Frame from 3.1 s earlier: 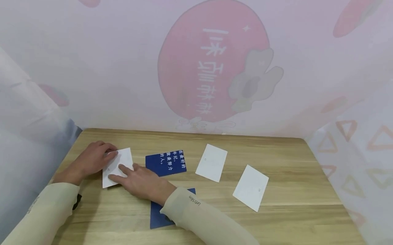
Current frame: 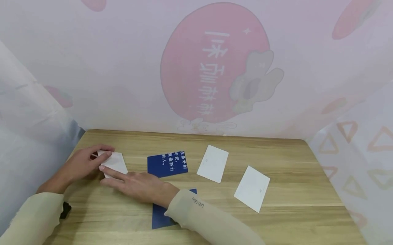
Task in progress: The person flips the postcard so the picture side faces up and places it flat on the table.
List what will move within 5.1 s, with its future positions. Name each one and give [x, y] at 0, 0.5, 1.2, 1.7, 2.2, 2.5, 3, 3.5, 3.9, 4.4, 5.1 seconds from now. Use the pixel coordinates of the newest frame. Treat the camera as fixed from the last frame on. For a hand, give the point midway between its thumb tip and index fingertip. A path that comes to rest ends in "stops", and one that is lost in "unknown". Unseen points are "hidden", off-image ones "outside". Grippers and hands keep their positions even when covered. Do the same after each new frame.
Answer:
right hand: [106, 183] [109, 177] [109, 176] [110, 177] [112, 179] [115, 178] [113, 177] [114, 178] [114, 178] [113, 177] [111, 181]

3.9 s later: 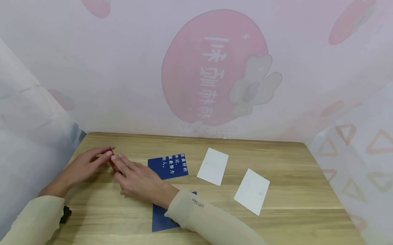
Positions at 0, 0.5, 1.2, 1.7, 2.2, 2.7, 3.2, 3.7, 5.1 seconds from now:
red postcard with white back: [117, 169] [117, 170] [119, 172] [120, 173] [121, 175] [122, 177] stops
left hand: [107, 150] [108, 151] [108, 152] [109, 156] [109, 161] [109, 165] [110, 166] [111, 167] [115, 167]
right hand: [115, 180] [114, 180] [112, 184] [112, 185] [113, 187] [113, 189] [112, 189] [112, 190] [118, 186]

